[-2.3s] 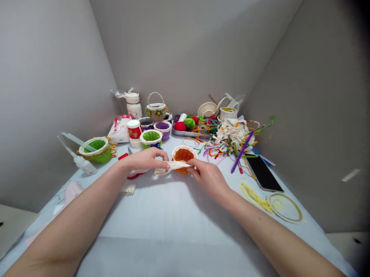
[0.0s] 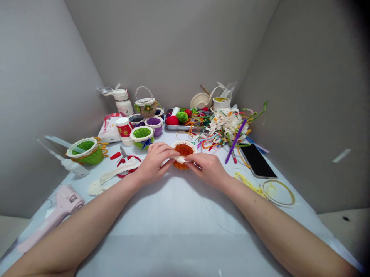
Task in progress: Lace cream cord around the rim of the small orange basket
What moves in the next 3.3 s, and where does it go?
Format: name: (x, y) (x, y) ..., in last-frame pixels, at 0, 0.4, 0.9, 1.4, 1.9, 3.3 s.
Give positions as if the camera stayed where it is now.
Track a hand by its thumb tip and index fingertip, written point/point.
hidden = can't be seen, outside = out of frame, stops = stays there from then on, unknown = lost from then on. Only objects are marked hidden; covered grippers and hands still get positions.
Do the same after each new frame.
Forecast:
left hand: (174, 160)/(180, 156) (172, 157)/(180, 160) (178, 161)/(178, 161) (178, 164)/(184, 162) (183, 162)/(183, 161) (179, 157)/(179, 159)

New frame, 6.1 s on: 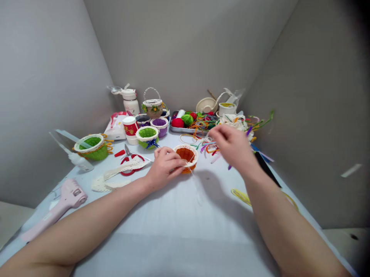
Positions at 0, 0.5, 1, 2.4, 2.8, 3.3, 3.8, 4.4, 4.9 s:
thin cream cord with needle: (202, 150) (216, 151) (231, 152) (191, 165) (192, 156) (189, 161) (188, 161) (190, 164) (181, 168)

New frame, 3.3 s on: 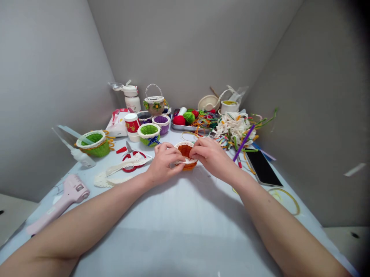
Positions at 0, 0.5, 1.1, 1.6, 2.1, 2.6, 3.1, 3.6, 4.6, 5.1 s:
thin cream cord with needle: (191, 158) (191, 158) (193, 161) (184, 165) (180, 168) (179, 196) (178, 183) (189, 182) (215, 179) (180, 175)
left hand: (184, 162)/(185, 163) (184, 163)/(187, 163) (186, 163)/(188, 164) (184, 162)/(186, 163) (183, 158)/(183, 159) (181, 157)/(180, 157) (182, 157)/(180, 159) (180, 157)/(180, 158) (186, 165)/(186, 165) (184, 160)/(183, 161)
right hand: (193, 153)/(192, 159) (192, 154)/(191, 161) (194, 154)/(186, 155) (189, 162)/(186, 167) (156, 211)/(158, 217) (176, 187)/(177, 189) (175, 183)/(176, 190) unknown

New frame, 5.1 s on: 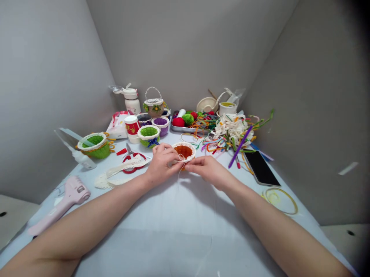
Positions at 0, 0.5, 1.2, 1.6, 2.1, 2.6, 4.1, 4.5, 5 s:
thin cream cord with needle: (179, 175) (183, 183) (186, 195) (186, 195) (186, 195) (186, 195) (185, 186) stops
right hand: (185, 169)/(184, 173) (184, 215)/(189, 216) (191, 163)/(189, 159) (188, 162)/(185, 163) (189, 165)/(185, 161) (188, 164)/(186, 162) (191, 160)/(187, 163) (189, 162)/(186, 164) (187, 157)/(195, 155)

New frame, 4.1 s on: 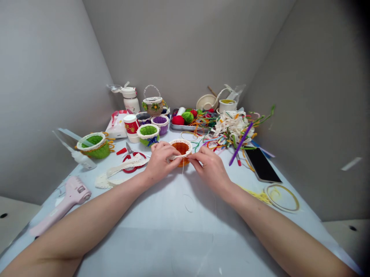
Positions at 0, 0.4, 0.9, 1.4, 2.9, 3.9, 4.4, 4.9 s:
small orange woven basket: (180, 152) (179, 152) (183, 153) (185, 154) (188, 155) stops
left hand: (181, 157)/(180, 158) (183, 157)/(182, 159) (186, 161)/(187, 161) (188, 164)/(188, 164) (188, 164)/(188, 165) (185, 163)/(187, 163) (186, 163)/(187, 162) (189, 164)/(190, 163)
right hand: (191, 158)/(187, 161) (189, 160)/(186, 162) (187, 155)/(195, 153) (189, 157)/(188, 161) unknown

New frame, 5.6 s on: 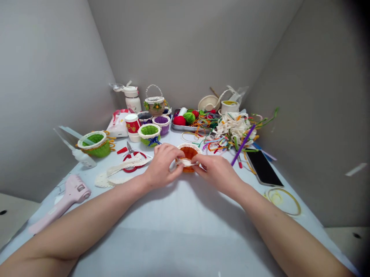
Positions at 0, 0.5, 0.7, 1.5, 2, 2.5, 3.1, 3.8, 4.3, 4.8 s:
thin cream cord with needle: (206, 179) (207, 180) (207, 180) (219, 194) (221, 196) (204, 160) (208, 172) (207, 174) (206, 172) (188, 159)
left hand: (181, 163)/(183, 159) (177, 158)/(181, 158) (175, 157)/(186, 160) (187, 168)/(188, 162) (186, 166)/(187, 163) (187, 166)/(188, 165) (186, 164)/(188, 163) stops
right hand: (196, 167)/(193, 167) (197, 165)/(194, 167) (197, 165)/(194, 167) (192, 167)/(190, 169) (192, 167)/(190, 168) (205, 159)/(200, 155) (200, 154)/(196, 159) (198, 156)/(195, 163) (193, 155)/(193, 164) (193, 157)/(184, 159)

